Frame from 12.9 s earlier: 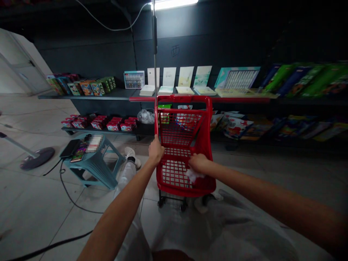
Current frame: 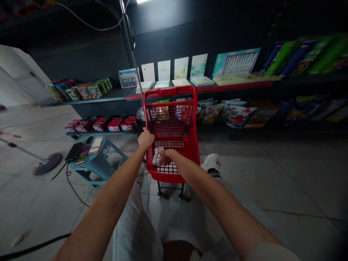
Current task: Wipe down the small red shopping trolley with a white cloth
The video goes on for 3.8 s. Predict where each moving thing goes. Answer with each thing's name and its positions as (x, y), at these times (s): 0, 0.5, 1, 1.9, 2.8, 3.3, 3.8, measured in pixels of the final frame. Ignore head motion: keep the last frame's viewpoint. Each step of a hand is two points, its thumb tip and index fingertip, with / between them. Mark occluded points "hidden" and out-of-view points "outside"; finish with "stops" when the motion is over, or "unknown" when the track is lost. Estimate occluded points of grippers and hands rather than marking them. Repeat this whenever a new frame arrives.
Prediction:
small red shopping trolley: (171, 138) (171, 138) (170, 138) (169, 138) (172, 136) (179, 131) (179, 131)
white cloth: hidden (158, 166) (173, 165) (167, 167) (160, 162) hidden hidden

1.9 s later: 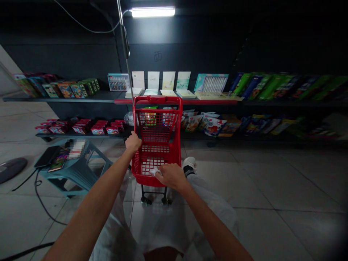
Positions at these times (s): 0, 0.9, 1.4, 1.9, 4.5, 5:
small red shopping trolley: (157, 144) (160, 142) (167, 137) (166, 138) (172, 136) (174, 137)
white cloth: (155, 171) (148, 166) hidden hidden (204, 131) (182, 149)
left hand: (136, 139)/(135, 136) (142, 130)/(139, 131) (141, 150)/(137, 142) (138, 147)/(137, 141) (140, 141)/(141, 139) (142, 141)/(142, 139)
right hand: (155, 172)/(161, 173) (149, 167)/(153, 169) (146, 160)/(150, 163) (147, 162)/(153, 161) (204, 131)/(206, 128) unknown

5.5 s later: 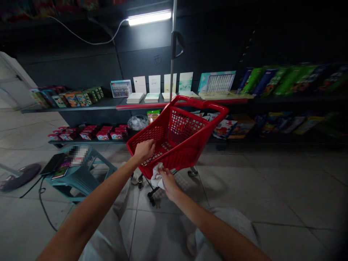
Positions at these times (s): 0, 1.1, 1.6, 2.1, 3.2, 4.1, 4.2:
small red shopping trolley: (175, 140) (173, 139) (175, 139) (175, 137) (172, 134) stops
white cloth: (157, 176) hidden (190, 154) (189, 152) (181, 154) (168, 158) (178, 153)
left hand: (154, 143)/(154, 145) (176, 152)/(170, 155) (173, 153)/(169, 155) (168, 153)/(167, 152) (152, 149)/(150, 154) (152, 154)/(151, 156) (151, 155)/(151, 156)

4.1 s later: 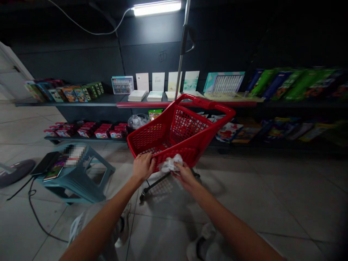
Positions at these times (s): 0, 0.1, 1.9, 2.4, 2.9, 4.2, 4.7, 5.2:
small red shopping trolley: (177, 138) (177, 137) (170, 142) (167, 142) (170, 140) (165, 142) stops
white cloth: (172, 164) (183, 158) (211, 148) (198, 162) (209, 150) (195, 152) (185, 167) (177, 175)
left hand: (154, 159)/(153, 161) (153, 160)/(153, 160) (147, 154)/(146, 157) (138, 146)/(138, 152) (157, 151)/(158, 140) (151, 148)/(151, 147) (153, 152)/(151, 146) (154, 153)/(152, 144)
right hand: (174, 163)/(178, 161) (187, 159)/(190, 157) (213, 149)/(217, 142) (203, 161)/(201, 156) (214, 152)/(214, 145) (193, 151)/(197, 148) (186, 169)/(184, 164) (175, 178)/(176, 174)

